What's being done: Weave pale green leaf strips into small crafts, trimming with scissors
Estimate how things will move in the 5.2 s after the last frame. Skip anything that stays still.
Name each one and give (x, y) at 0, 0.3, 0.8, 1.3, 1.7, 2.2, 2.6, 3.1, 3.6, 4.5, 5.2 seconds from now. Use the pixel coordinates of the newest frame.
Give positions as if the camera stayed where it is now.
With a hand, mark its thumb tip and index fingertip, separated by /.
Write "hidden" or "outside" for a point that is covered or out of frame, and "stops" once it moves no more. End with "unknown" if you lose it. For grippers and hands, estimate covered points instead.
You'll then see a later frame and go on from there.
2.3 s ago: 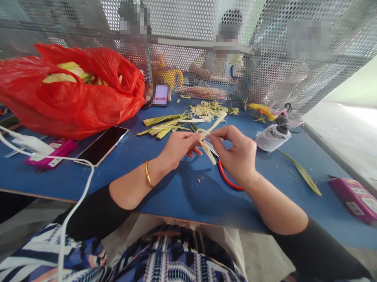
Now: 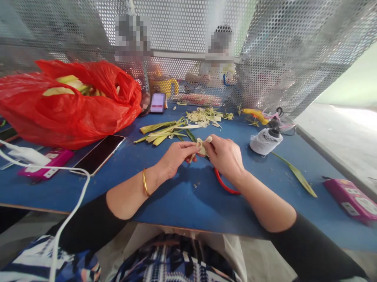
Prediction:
woven pale green leaf strip craft: (201, 146) (196, 145) (196, 144) (198, 144) (198, 146) (199, 147) (199, 147) (199, 150) (201, 154) (205, 165) (205, 161)
left hand: (206, 151)/(204, 153) (201, 146)/(198, 147) (199, 146)/(193, 144) (201, 147)/(194, 145) (200, 149)/(195, 147) (200, 148)/(196, 149) (198, 150)/(197, 150) (197, 152)/(200, 149) (198, 154)/(202, 152) (204, 165)/(202, 168) (211, 166)/(206, 171)
right hand: (205, 143)/(207, 151) (204, 144)/(207, 144) (202, 143)/(206, 147) (200, 144)/(203, 149) (199, 150)/(201, 155) (201, 149)/(205, 155) (200, 148)/(203, 151) (198, 149)/(198, 149) (200, 147)/(201, 150) (202, 155)/(204, 157) (206, 134)/(212, 140)

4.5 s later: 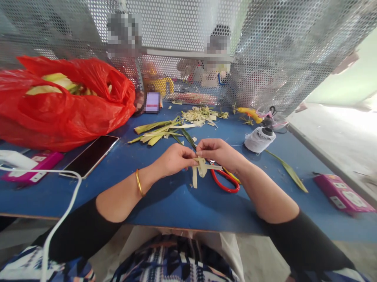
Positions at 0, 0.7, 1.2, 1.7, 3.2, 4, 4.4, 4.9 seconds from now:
woven pale green leaf strip craft: (200, 164) (201, 161) (198, 158) (196, 155) (189, 141) (193, 152) (196, 153) (197, 155)
left hand: (200, 164)/(198, 168) (206, 165)/(202, 170) (201, 162)/(205, 167) (197, 153)/(200, 158) (192, 139)/(195, 143) (200, 143)/(199, 156) (200, 153)/(198, 160) (204, 160)/(204, 167)
right hand: (197, 155)/(200, 156) (201, 134)/(207, 139) (198, 137)/(202, 142) (198, 144)/(202, 151) (195, 143)/(199, 147) (192, 143)/(199, 151) (200, 138)/(203, 145) (189, 146)/(198, 156)

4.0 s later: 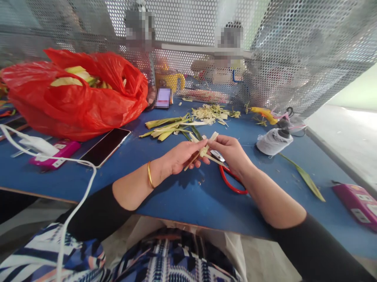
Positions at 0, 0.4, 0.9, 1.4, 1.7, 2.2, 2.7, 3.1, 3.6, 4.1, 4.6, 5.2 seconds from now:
woven pale green leaf strip craft: (204, 150) (206, 151) (208, 153) (201, 136) (201, 136) (200, 138) (199, 139) (201, 140) (205, 147) (208, 151) (209, 151) (205, 145)
left hand: (211, 141)/(210, 154) (211, 151)/(209, 159) (215, 159)/(214, 166) (207, 139)/(209, 140) (208, 141)/(210, 141) (209, 142)/(207, 144) (207, 141)/(204, 144) (210, 140)/(203, 148) (211, 152)/(210, 159) (216, 158)/(213, 167) (219, 152)/(215, 166) (210, 144)/(206, 152)
right hand: (204, 141)/(210, 149) (212, 136)/(214, 143) (201, 144)/(208, 154) (205, 142)/(206, 152) (199, 149)/(198, 158) (196, 154)/(197, 161) (206, 143)/(206, 149) (208, 139)/(209, 150) (211, 139)/(214, 146) (204, 143)/(210, 150) (214, 136)/(213, 142) (210, 134)/(213, 137)

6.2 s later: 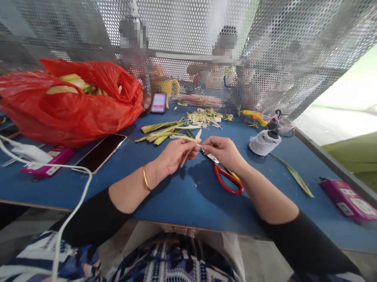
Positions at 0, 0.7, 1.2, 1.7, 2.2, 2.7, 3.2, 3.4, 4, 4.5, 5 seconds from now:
woven pale green leaf strip craft: (196, 143) (201, 153) (204, 160) (194, 142) (192, 141) (194, 142) (198, 144) (198, 145) (192, 142) (196, 143) (200, 143)
left hand: (198, 141)/(198, 145) (206, 151)/(203, 158) (208, 162)/(206, 169) (196, 144)/(198, 147) (198, 142)/(200, 140) (202, 144)/(201, 145) (201, 148)/(202, 145) (205, 149)/(204, 147) (193, 143)/(193, 143) (200, 148)/(202, 143) (206, 148)/(203, 144)
right hand: (200, 146)/(203, 152) (207, 136)/(209, 136) (204, 140)/(209, 147) (201, 147)/(198, 150) (194, 154)/(188, 155) (190, 159)/(188, 161) (202, 143)/(203, 150) (202, 144)/(204, 151) (200, 150)/(189, 148) (204, 142)/(201, 146) (205, 145)/(207, 154)

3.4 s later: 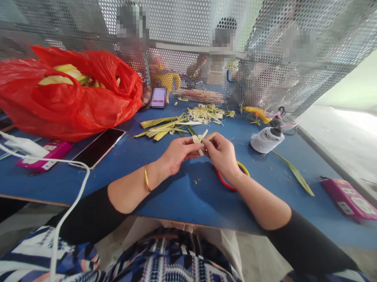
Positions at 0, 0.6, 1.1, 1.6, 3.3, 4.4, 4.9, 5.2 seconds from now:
left hand: (206, 146)/(205, 144) (194, 139)/(194, 139) (201, 145)/(203, 139) (207, 145)/(204, 140) (200, 146)/(199, 143) stops
right hand: (203, 140)/(205, 147) (201, 147)/(189, 144) (205, 138)/(202, 143) (206, 142)/(208, 151) (233, 119)/(238, 117) (230, 102)/(232, 100) (229, 111)/(232, 109) (219, 109)/(221, 106)

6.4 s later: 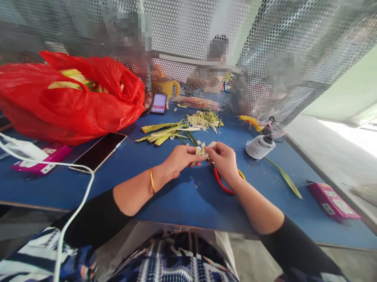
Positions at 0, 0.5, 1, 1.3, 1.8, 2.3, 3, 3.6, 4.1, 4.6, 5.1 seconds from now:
left hand: (209, 159)/(207, 157) (206, 153)/(204, 151) (206, 154)/(205, 153) (207, 157)/(205, 156) (210, 159)/(207, 159) (207, 158)/(205, 155) (201, 150)/(196, 149) (206, 153)/(199, 152) (209, 153)/(202, 153) (212, 154)/(203, 155) (211, 156)/(205, 156)
right hand: (205, 147)/(211, 155) (212, 142)/(216, 140) (208, 144)/(207, 154) (205, 147)/(204, 154) (207, 149)/(210, 151) (207, 147)/(210, 153) (206, 151)/(202, 154) (203, 152)/(207, 156) (204, 152)/(208, 157) (204, 152)/(208, 157) (206, 153)/(211, 148)

